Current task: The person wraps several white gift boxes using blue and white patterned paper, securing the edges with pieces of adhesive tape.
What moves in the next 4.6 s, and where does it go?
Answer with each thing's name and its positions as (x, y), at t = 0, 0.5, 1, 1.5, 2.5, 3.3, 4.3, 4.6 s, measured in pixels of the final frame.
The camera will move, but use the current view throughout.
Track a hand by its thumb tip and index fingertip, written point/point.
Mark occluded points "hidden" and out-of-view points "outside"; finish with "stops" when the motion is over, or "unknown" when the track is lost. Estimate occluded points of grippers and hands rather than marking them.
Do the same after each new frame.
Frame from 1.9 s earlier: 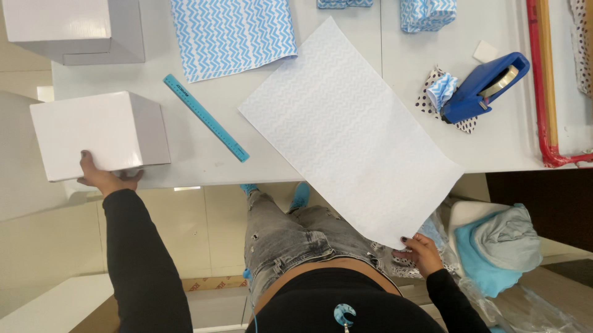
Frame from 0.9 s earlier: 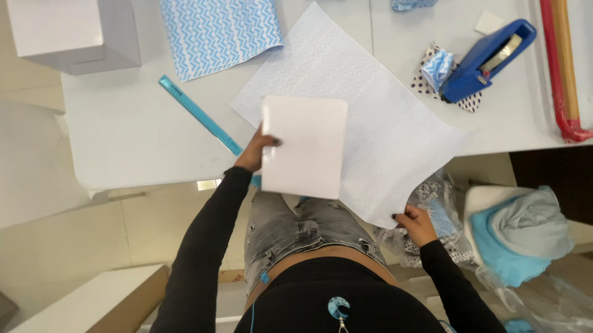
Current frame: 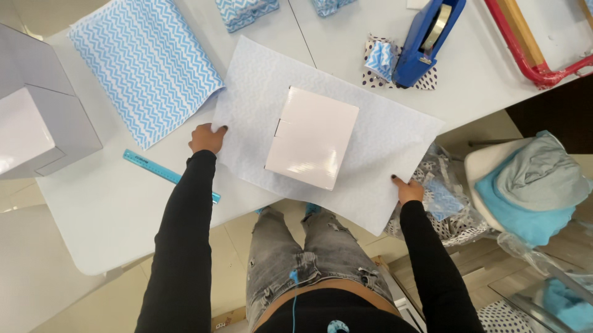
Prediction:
white gift box: (312, 138) (312, 138) (312, 138) (292, 124) (303, 126) (296, 128) stops
blue and white zigzag wrapping paper sheet: (320, 134) (314, 144) (303, 148) (290, 139) (284, 119) (292, 144) (290, 128) (285, 124)
left hand: (228, 126)/(213, 124) (288, 179)/(280, 178) (247, 193)/(238, 197) (337, 223)/(340, 210) (262, 157)/(262, 149) (255, 230)/(238, 208) (220, 163)/(214, 159) (321, 202)/(316, 168)
right hand: (386, 175)/(398, 183) (328, 157)/(333, 153) (341, 137)/(347, 126) (304, 96)/(298, 71) (344, 129)/(347, 129) (374, 198)/(369, 191) (375, 139)/(389, 149) (373, 137)/(381, 134)

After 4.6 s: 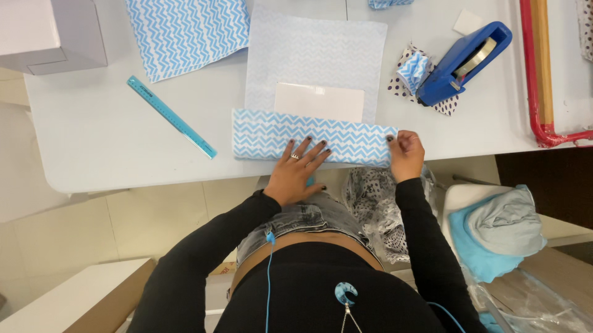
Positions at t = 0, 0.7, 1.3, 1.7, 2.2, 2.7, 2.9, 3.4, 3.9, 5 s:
white gift box: (320, 104) (320, 104) (311, 107) (320, 116) (320, 116) (320, 116) (320, 116) (320, 116) (320, 116) (313, 122)
blue and white zigzag wrapping paper sheet: (315, 97) (313, 94) (311, 92) (311, 93) (309, 99) (311, 116) (312, 118) (312, 120) (312, 139) (314, 115)
left hand: (324, 185)/(330, 150) (317, 184)/(330, 150) (319, 175)/(334, 145) (321, 172)/(335, 145) (313, 158)/(331, 139) (320, 158)/(331, 132) (323, 157)/(330, 131) (322, 158)/(333, 133) (322, 212)/(309, 204) (268, 134)/(269, 130)
right hand: (391, 138)/(399, 137) (330, 143)/(331, 108) (336, 133)/(335, 100) (322, 45)/(328, 16) (338, 39)/(340, 34) (332, 111)/(329, 110) (328, 118)/(325, 114) (396, 117)/(391, 113) (370, 138)/(369, 126) (348, 140)/(348, 127)

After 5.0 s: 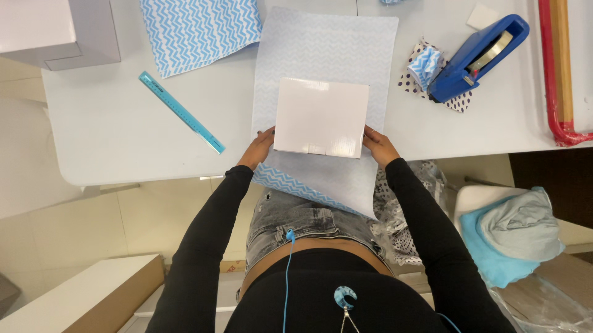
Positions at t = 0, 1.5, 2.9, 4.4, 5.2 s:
white gift box: (322, 117) (324, 119) (323, 99) (331, 100) (329, 100)
blue and white zigzag wrapping paper sheet: (322, 111) (319, 100) (321, 94) (324, 84) (324, 86)
left hand: (276, 130)/(277, 126) (256, 171)/(258, 167) (329, 168)/(338, 138) (336, 130)/(346, 106) (335, 130)/(332, 118)
right hand: (357, 136)/(358, 123) (386, 180)/(387, 177) (343, 111)/(353, 75) (339, 86)/(339, 78) (404, 121)/(411, 106)

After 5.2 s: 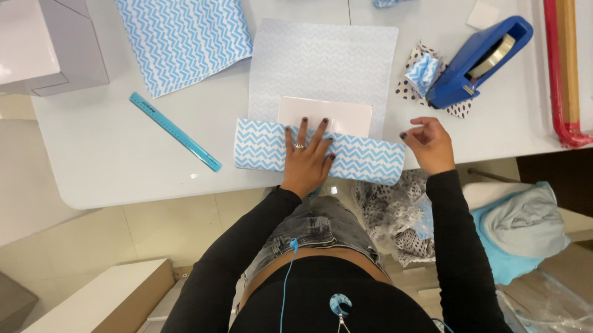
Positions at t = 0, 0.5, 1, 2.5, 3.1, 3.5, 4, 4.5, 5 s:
blue and white zigzag wrapping paper sheet: (322, 106) (320, 116) (323, 124) (319, 134) (319, 137) (316, 132) (325, 114) (315, 103) (315, 110)
left hand: (334, 153)/(331, 139) (346, 184)/(329, 144) (333, 187)/(332, 144) (327, 172)/(335, 138) (343, 166)/(330, 139) (336, 154)/(330, 143) (334, 152)/(341, 140) (335, 150)/(342, 137) (343, 165)/(338, 132)
right hand: (405, 138)/(412, 122) (328, 55)/(343, 16) (348, 53)/(354, 51) (412, 132)/(397, 135) (386, 139)/(385, 139) (381, 136)/(380, 134) (386, 90)/(395, 75) (329, 55)/(331, 10) (324, 56)/(326, 32)

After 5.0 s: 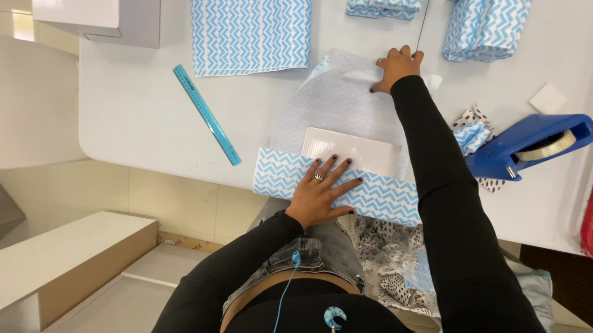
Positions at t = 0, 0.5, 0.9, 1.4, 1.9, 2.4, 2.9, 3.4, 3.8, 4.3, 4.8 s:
blue and white zigzag wrapping paper sheet: (345, 143) (344, 169) (341, 167) (341, 169) (342, 165) (341, 172) (344, 168) stops
left hand: (356, 211)/(362, 178) (348, 210)/(359, 181) (348, 211)/(350, 178) (321, 155)/(332, 141) (259, 148)/(264, 149) (334, 183)/(343, 168) (341, 187)/(348, 167) (341, 186)/(349, 168) (340, 188)/(348, 169) (341, 186)/(348, 166) (342, 184)/(347, 165)
right hand: (369, 90)/(379, 67) (373, 162)/(374, 161) (363, 190)/(362, 170) (357, 197)/(353, 175) (356, 196)/(353, 173) (400, 183)/(428, 169) (424, 171)/(419, 177) (403, 202)/(404, 188) (417, 192)/(417, 179) (418, 185)/(417, 173) (410, 180)/(407, 167)

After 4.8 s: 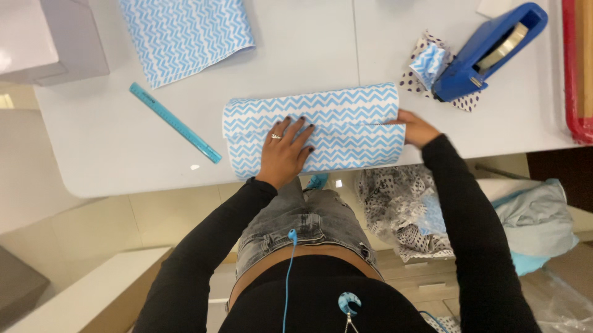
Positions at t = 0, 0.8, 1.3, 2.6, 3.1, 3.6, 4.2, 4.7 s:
blue and white zigzag wrapping paper sheet: (313, 130) (309, 134) (313, 131) (321, 122) (319, 123) (319, 119) stops
left hand: (314, 146)/(313, 126) (306, 141)/(309, 127) (303, 140)/(316, 128) (323, 113)/(332, 93) (335, 119)/(329, 109) (335, 122)/(346, 102) (328, 119)/(343, 111) (324, 116)/(341, 118)
right hand: (380, 123)/(376, 114) (333, 132)/(328, 109) (390, 119)/(393, 108) (331, 161)/(335, 124) (324, 162)/(340, 120) (377, 108)/(413, 83) (386, 99)/(404, 82) (383, 92)/(378, 86)

